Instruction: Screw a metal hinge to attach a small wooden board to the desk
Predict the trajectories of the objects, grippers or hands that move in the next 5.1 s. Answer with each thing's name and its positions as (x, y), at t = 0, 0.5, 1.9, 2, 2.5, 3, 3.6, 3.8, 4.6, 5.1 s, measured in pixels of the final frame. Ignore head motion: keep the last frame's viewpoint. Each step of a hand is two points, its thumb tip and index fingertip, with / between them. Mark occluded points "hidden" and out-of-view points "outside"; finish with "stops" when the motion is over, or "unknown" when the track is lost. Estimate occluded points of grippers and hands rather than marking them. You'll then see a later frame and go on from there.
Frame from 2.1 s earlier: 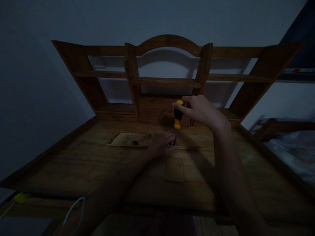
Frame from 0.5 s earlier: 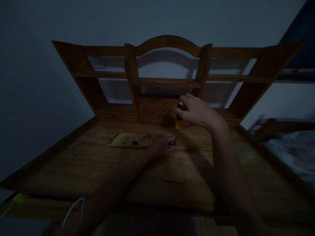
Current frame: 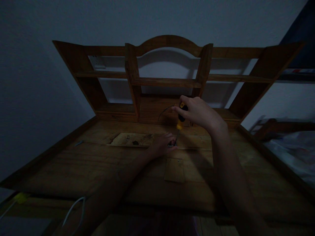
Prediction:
right hand: (174, 108)/(180, 107) (177, 108)/(181, 107) (173, 110)/(175, 107) (172, 110)/(176, 108) (176, 110)/(175, 108) (177, 111)/(176, 108) (176, 110)/(176, 109) (174, 110)/(178, 108) (175, 110)/(180, 109) (177, 115)/(185, 116)

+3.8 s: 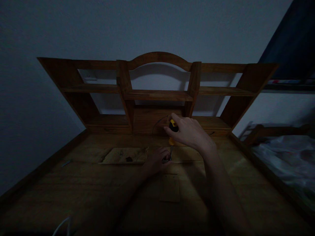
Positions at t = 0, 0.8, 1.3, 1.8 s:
yellow and black screwdriver: (172, 139) (172, 139) (175, 138) (176, 114)
right hand: (166, 127)/(171, 124) (168, 126)/(173, 124) (170, 132)/(178, 131) (181, 110)/(184, 104)

